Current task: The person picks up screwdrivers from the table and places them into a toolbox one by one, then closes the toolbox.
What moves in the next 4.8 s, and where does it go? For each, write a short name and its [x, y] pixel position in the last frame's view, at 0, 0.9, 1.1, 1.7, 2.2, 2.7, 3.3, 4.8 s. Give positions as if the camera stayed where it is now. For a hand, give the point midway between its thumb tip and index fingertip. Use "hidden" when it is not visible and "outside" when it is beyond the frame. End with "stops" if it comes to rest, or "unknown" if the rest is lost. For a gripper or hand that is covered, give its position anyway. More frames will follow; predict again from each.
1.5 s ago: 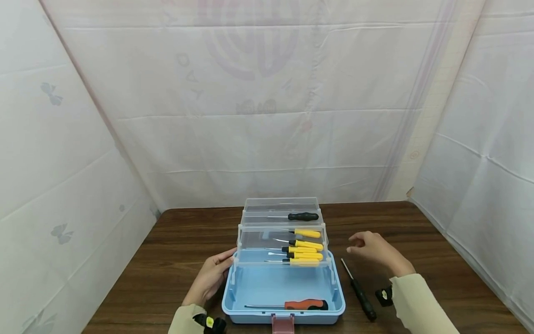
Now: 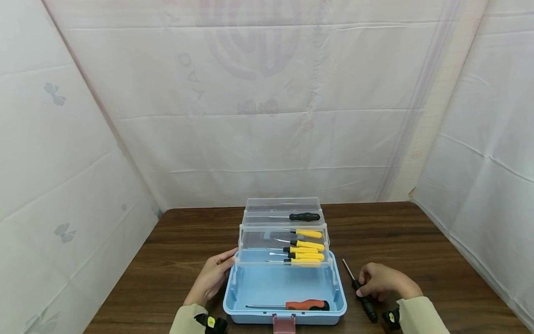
black-handled screwdriver: [360, 290] [359, 283] [360, 282] [360, 278] [361, 271] [361, 264] [361, 252] [334, 223]
right hand: [356, 291] [357, 287] [357, 286] [357, 283] [357, 276] [357, 269] [356, 257] [329, 226]

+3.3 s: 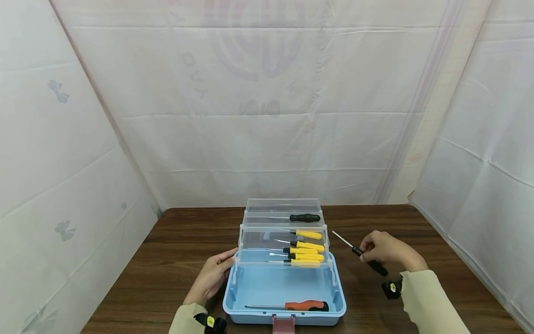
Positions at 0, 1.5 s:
black-handled screwdriver: [360, 253] [334, 224]
right hand: [356, 259] [329, 227]

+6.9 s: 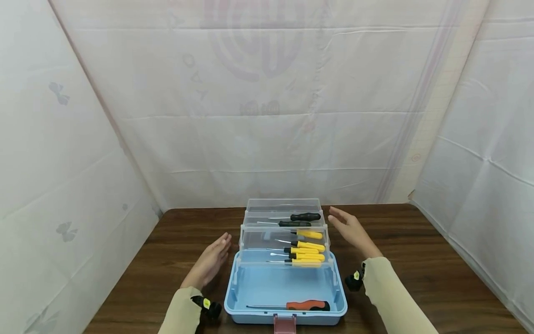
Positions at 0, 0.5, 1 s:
left hand: [220, 239] [226, 231] [239, 231]
right hand: [324, 213] [326, 222] [320, 231]

